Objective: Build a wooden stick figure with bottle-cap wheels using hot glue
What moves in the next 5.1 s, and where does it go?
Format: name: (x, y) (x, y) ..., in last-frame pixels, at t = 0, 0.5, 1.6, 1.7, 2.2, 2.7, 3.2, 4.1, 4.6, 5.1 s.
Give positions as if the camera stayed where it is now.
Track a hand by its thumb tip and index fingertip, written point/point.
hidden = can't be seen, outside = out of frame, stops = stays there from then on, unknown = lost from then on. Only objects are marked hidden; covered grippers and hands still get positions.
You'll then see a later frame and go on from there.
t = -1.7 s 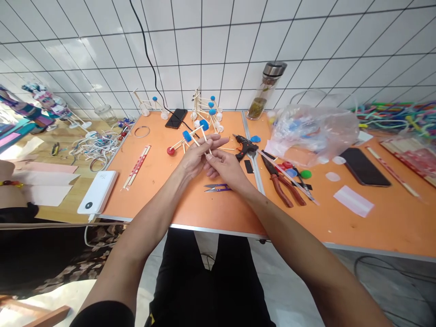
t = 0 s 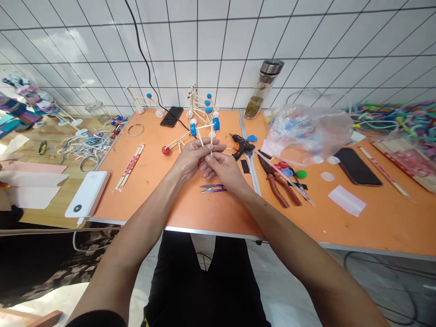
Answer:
stick axle frame with two blue bottle-cap wheels: (205, 131) (209, 129) (196, 128) (197, 129) (196, 128) (193, 127) (193, 127) (203, 133) stops
black hot glue gun: (243, 144) (243, 144) (243, 144) (243, 144) (236, 143) (241, 127) (240, 126) (219, 136) stops
left hand: (219, 142)/(217, 144) (222, 146)/(221, 144) (208, 141)/(207, 137) (208, 144)/(208, 138) (208, 146)/(207, 137) (206, 143)/(204, 135) (205, 144)/(203, 136) (213, 150)/(214, 141) stops
right hand: (199, 151)/(203, 166) (204, 148)/(205, 165) (241, 147)/(244, 143) (238, 149)/(244, 144) (239, 151)/(248, 142) (246, 137)/(253, 138) (241, 126)/(245, 134) (219, 142)/(221, 142) stops

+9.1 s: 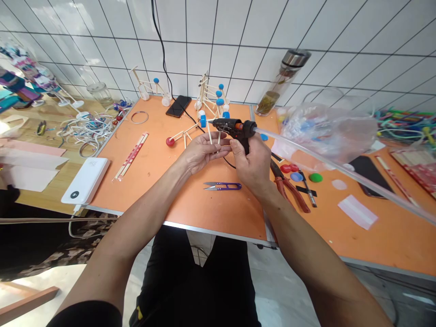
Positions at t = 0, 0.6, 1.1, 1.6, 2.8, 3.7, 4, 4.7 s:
stick axle frame with two blue bottle-cap wheels: (213, 127) (211, 123) (206, 120) (208, 120) (198, 117) (198, 119) (200, 121) (200, 126)
black hot glue gun: (237, 129) (236, 133) (242, 132) (238, 134) (256, 138) (255, 143) stops
left hand: (223, 146)/(224, 136) (221, 145)/(221, 135) (219, 140)/(217, 130) (222, 142)/(219, 132) (212, 138)/(210, 127) (212, 136)/(211, 128) (214, 136)/(213, 128) (216, 140)/(214, 133)
right hand: (233, 141)/(233, 136) (231, 143)/(229, 136) (236, 143)/(235, 135) (231, 144)/(232, 131) (253, 140)/(252, 138) (256, 155)/(254, 153) (244, 158)/(245, 153) (211, 145)/(210, 155)

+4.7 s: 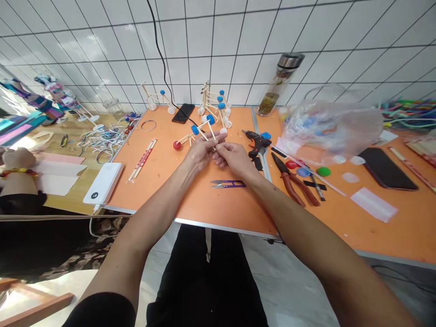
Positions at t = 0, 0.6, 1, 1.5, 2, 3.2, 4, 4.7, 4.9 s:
stick axle frame with two blue bottle-cap wheels: (204, 129) (207, 131) (211, 127) (209, 130) (211, 131) (226, 132) (227, 141) (226, 150) (226, 152)
stick frame with red bottle-cap wheel: (188, 139) (188, 139) (188, 139) (188, 139) (188, 139) (194, 140) (192, 139) (201, 138) (201, 140)
left hand: (220, 140)/(218, 135) (223, 141)/(220, 136) (228, 131)/(226, 137) (224, 134)/(222, 142) (224, 136)/(225, 142) (194, 136)/(194, 137) (189, 134)/(189, 134) (200, 131)/(199, 133) (201, 133)/(200, 134)
right hand: (216, 146)/(215, 155) (208, 144)/(213, 157) (213, 142)/(216, 151) (214, 140)/(218, 148) (220, 141)/(222, 143) (244, 130)/(242, 130) (242, 132)/(239, 134) (236, 139)/(232, 143) (234, 141)/(229, 143)

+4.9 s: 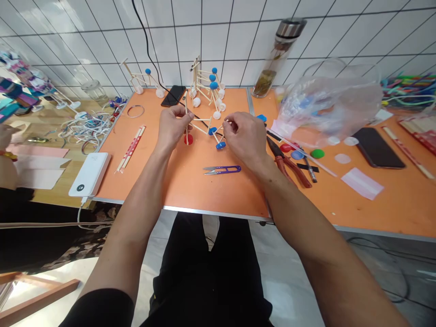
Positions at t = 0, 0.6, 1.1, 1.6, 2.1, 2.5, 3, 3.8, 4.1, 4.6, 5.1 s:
stick axle frame with two blue bottle-cap wheels: (219, 136) (214, 144) (212, 145) (212, 145) (207, 144) stops
right hand: (227, 124)/(222, 127) (218, 132)/(215, 131) (215, 140)/(210, 132) (212, 141)/(210, 135) (205, 142)/(207, 133) (204, 139)/(207, 130) (207, 138)/(208, 130) (208, 137)/(205, 129) stops

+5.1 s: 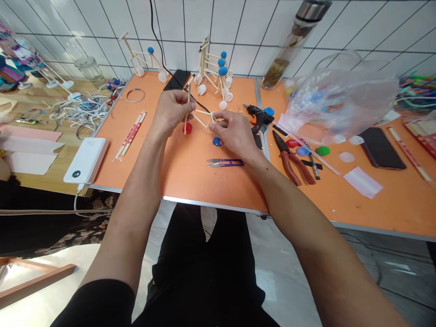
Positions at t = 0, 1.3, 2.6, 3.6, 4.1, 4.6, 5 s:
stick frame with red bottle-cap wheel: (193, 113) (192, 113) (189, 110) stops
left hand: (196, 109)/(192, 106) (192, 109)/(192, 108) (191, 107)/(190, 103) (187, 105)/(186, 99) (171, 104)/(165, 100) (198, 132)/(201, 123) (200, 132)/(205, 120)
right hand: (211, 127)/(209, 120) (220, 123)/(215, 115) (200, 118)/(201, 121) (195, 117)/(195, 121) (198, 117)/(196, 121) (198, 117)/(196, 119) (206, 118)/(198, 116)

